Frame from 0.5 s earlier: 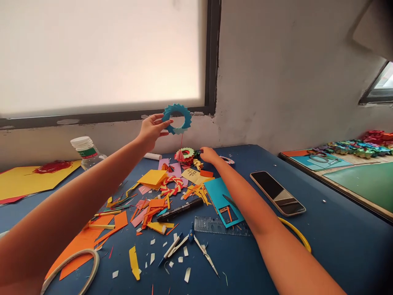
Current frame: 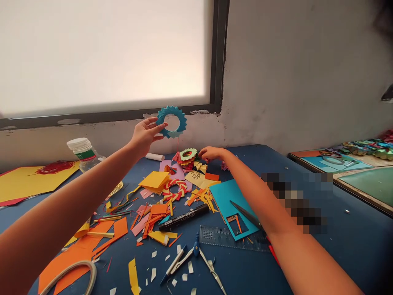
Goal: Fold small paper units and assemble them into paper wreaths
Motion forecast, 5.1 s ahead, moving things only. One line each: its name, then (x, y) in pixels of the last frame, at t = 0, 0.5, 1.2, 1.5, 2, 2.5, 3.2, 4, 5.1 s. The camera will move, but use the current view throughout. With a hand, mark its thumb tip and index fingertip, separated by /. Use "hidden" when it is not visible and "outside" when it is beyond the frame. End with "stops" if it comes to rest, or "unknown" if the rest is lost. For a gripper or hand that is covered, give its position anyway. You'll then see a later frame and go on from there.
blue paper wreath with tassel: (171, 122) (178, 121) (122, 106) (43, 155) (53, 245) (171, 236) (143, 212) (144, 214) (152, 219)
left hand: (166, 125)/(160, 119) (171, 125)/(166, 118) (97, 117)/(95, 95) (7, 183)/outside unknown
right hand: (198, 157)/(198, 157) (211, 166)/(211, 165) (239, 184)/(235, 182) unknown

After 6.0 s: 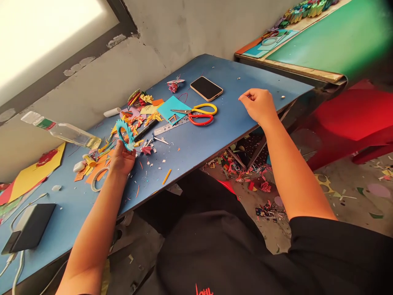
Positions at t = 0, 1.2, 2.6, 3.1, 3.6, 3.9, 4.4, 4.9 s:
blue paper wreath with tassel: (125, 135) (136, 140) (134, 137) (134, 137) (136, 137) (136, 137) (142, 139) (141, 143)
left hand: (120, 139)/(123, 140) (128, 140)/(126, 137) (127, 139)/(126, 138) (127, 140)/(126, 138) (128, 140)/(125, 138) (129, 141)/(125, 136) (124, 139)/(129, 137) (126, 139)/(130, 138)

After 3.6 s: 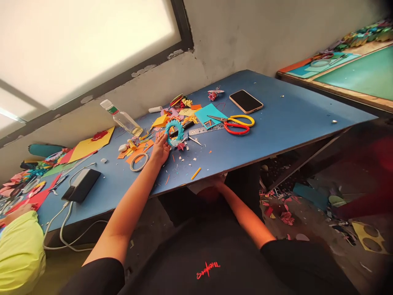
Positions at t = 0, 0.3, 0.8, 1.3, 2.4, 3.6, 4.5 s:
blue paper wreath with tassel: (174, 134) (175, 133) (179, 136) (178, 139) (177, 142) (180, 146) (179, 147)
left hand: (168, 135)/(166, 132) (169, 135)/(166, 131) (166, 133)/(169, 132) (167, 133)/(170, 133) (166, 132)/(169, 131) (167, 134)/(169, 132) (176, 138)/(176, 138)
right hand: (203, 183)/(201, 183) (235, 196)/(230, 199) (229, 145)/(225, 142) (239, 111)/(241, 107) (233, 113)/(230, 105) (215, 109)/(217, 105) (188, 133)/(191, 131)

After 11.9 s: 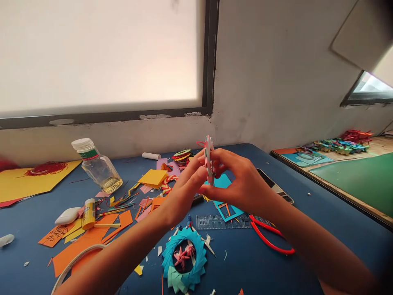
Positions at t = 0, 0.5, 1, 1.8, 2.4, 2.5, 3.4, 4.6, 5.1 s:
pink and mint paper wreath: (209, 161) (195, 155) (176, 146) (176, 151) (175, 153) (177, 154) (189, 158) (182, 159) (162, 185)
pink folded paper flower: (223, 163) (223, 163) (223, 163) (223, 163) (223, 163) (223, 163) (223, 163) (223, 161) (227, 202)
left hand: (201, 163)/(212, 148) (196, 155)/(213, 146) (173, 142)/(189, 132) (168, 142)/(180, 135) (166, 148)/(176, 140) (167, 149)/(178, 141) (179, 157)/(194, 152) (175, 155)/(186, 151) (156, 177)/(166, 171)
right hand: (198, 189)/(199, 166) (211, 174)/(208, 173) (200, 189)/(206, 186) (198, 178)/(200, 176) (195, 183)/(194, 180) (193, 185)/(193, 182) (192, 180)/(199, 189) (221, 159)/(220, 158) (226, 202)/(225, 194)

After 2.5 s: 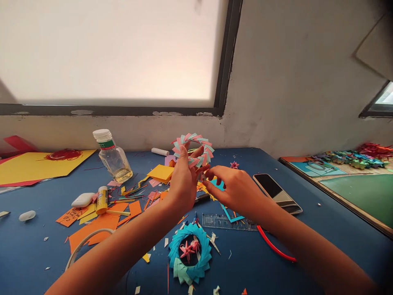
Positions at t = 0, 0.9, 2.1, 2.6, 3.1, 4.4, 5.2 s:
pink and mint paper wreath: (193, 151) (205, 156) (196, 156) (177, 179) (148, 216) (162, 245) (157, 251)
pink folded paper flower: (234, 166) (234, 166) (232, 163) (240, 201) outside (213, 270) outside
left hand: (184, 145)/(193, 139) (196, 153)/(210, 150) (189, 152)/(199, 149) (170, 171)/(180, 167) (133, 193)/(163, 176) (167, 249)/(155, 214) outside
right hand: (206, 182)/(204, 180) (205, 177)/(209, 186) (230, 160)/(229, 159) (240, 201)/(238, 194) (252, 288)/(237, 255) (211, 268)/(199, 255) (197, 290)/(175, 266)

